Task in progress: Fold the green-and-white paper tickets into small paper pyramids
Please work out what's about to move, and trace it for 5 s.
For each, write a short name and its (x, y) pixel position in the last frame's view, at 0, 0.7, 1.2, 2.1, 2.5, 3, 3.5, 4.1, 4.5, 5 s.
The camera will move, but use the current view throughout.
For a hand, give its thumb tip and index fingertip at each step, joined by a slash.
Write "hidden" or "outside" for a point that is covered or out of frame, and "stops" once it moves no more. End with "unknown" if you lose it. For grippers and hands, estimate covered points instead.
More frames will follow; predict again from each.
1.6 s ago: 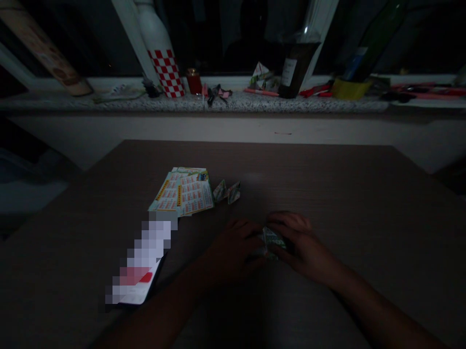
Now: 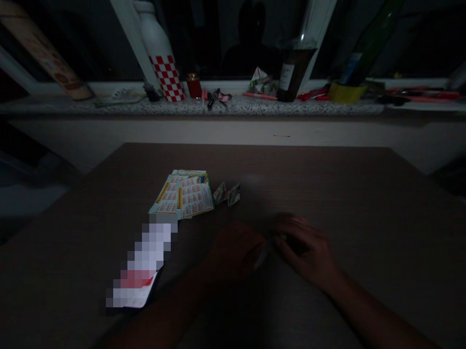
left hand: (263, 246)/(263, 249) (257, 241)/(259, 245) (265, 245)/(261, 249) (266, 256)/(270, 233) (269, 267)/(273, 248) (265, 253)/(268, 250) (266, 246)/(266, 247) (264, 247)/(257, 244) (261, 248)/(255, 244) (269, 249)/(256, 245)
right hand: (278, 239)/(270, 231) (286, 229)/(285, 231) (279, 247)/(273, 244) (274, 238)/(267, 232) (274, 262)/(265, 240) (275, 251)/(266, 242) (274, 245)/(265, 238) (270, 246)/(263, 237) (291, 245)/(271, 242) (287, 247)/(269, 242)

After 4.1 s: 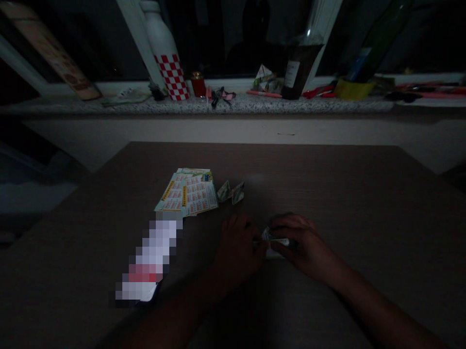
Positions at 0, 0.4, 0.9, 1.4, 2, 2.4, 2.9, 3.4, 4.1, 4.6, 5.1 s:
green-and-white folded paper ticket: (274, 245) (275, 246) (273, 246) (269, 245) (269, 243) (272, 240) (270, 230) (266, 239) (264, 243) (267, 244) (271, 236)
left hand: (267, 245)/(260, 242) (265, 246)/(258, 242) (273, 247)/(259, 243) (252, 250)/(246, 246) (250, 249)/(250, 241) (269, 250)/(267, 240) (263, 233)/(266, 237) (268, 239)/(264, 248) (270, 241)/(270, 247) (268, 241)/(266, 249) (260, 226)/(255, 218)
right hand: (274, 245)/(267, 236) (294, 244)/(275, 241) (290, 245)/(273, 240) (290, 245)/(272, 239) (276, 243)/(267, 224) (271, 245)/(270, 224) (281, 229)/(285, 208) (276, 237)/(278, 224) (278, 236)/(284, 254) (282, 235)/(281, 240) (279, 232)/(275, 234)

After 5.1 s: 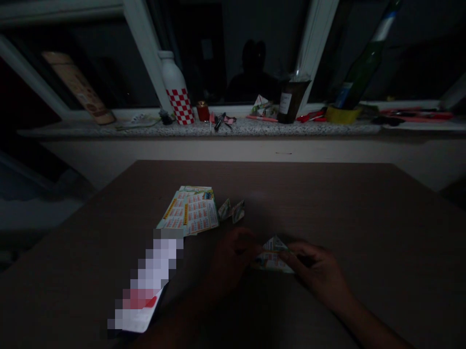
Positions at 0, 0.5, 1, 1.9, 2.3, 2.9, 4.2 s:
left hand: (262, 246)/(257, 237) (259, 245)/(262, 249) (260, 245)/(259, 260) (255, 246)/(252, 251) (252, 239)/(251, 243) (263, 258)/(264, 237) (261, 272)/(264, 270)
right hand: (281, 252)/(277, 254) (285, 249)/(281, 249) (279, 250)/(276, 256) (287, 245)/(282, 241) (297, 240)/(284, 233) (283, 245)/(282, 224) (288, 279)/(271, 261)

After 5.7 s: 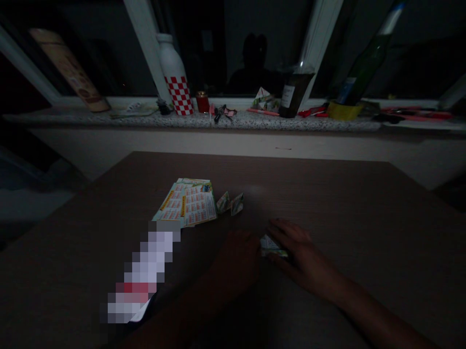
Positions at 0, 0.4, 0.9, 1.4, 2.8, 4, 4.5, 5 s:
green-and-white folded paper ticket: (272, 246) (276, 249) (279, 250) (272, 239) (279, 236) (273, 244) stops
left hand: (258, 251)/(259, 254) (262, 252)/(264, 255) (274, 259)/(270, 246) (268, 245)/(260, 239) (265, 239)/(261, 250) (280, 256)/(274, 245) (277, 256)/(273, 245) (279, 255)/(280, 257)
right hand: (273, 255)/(265, 231) (275, 259)/(271, 238) (279, 256)/(276, 242) (287, 249)/(290, 247) (295, 240)/(301, 251) (278, 258)/(283, 262) (290, 250)/(284, 270) (288, 252)/(288, 268)

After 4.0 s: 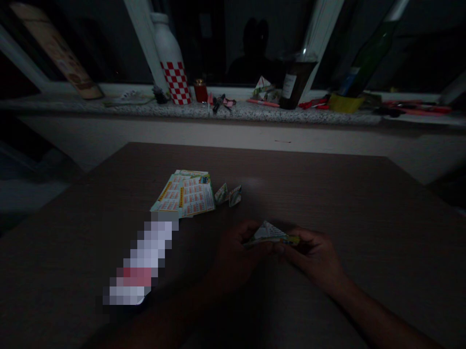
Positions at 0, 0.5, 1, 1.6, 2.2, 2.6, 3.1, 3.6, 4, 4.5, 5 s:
green-and-white folded paper ticket: (269, 234) (267, 232) (268, 236) (267, 238) (268, 240) (268, 240) (269, 238) (269, 259) (263, 275) (267, 274) (274, 277)
left hand: (276, 245)/(270, 235) (273, 244)/(270, 234) (275, 244)/(276, 245) (271, 243)/(270, 248) (272, 245)/(272, 251) (275, 247)/(275, 252) (274, 244)/(274, 245) (279, 261)/(275, 257) (279, 252)/(279, 260) (278, 252)/(278, 259) (277, 249)/(276, 259)
right hand: (274, 246)/(279, 250) (286, 238)/(280, 258) (284, 240)/(283, 256) (287, 242)/(281, 236) (286, 244)/(285, 253) (287, 245)/(290, 259) (297, 239)/(301, 267) (290, 246)/(300, 272) (287, 247)/(292, 268) (282, 250)/(289, 258) (274, 253)/(286, 261)

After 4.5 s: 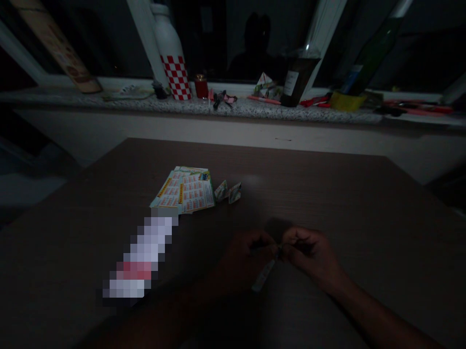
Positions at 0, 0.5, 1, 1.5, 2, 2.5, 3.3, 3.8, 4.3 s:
green-and-white folded paper ticket: (266, 269) (272, 273) (263, 252) (259, 241) (258, 242) (259, 249) (270, 249) (270, 256) (267, 258)
left hand: (276, 249)/(277, 255) (275, 245)/(275, 255) (262, 228)/(262, 236) (251, 219)/(250, 224) (250, 218)/(245, 229) (255, 224)/(250, 235) (273, 242)/(273, 251) (273, 244)/(274, 254) (271, 246)/(273, 254)
right hand: (281, 247)/(287, 255) (273, 250)/(285, 258) (271, 266)/(282, 268) (279, 253)/(285, 260) (276, 256)/(271, 250) (277, 260)/(268, 255) (278, 244)/(277, 251) (280, 244)/(280, 255) (278, 245)/(277, 250)

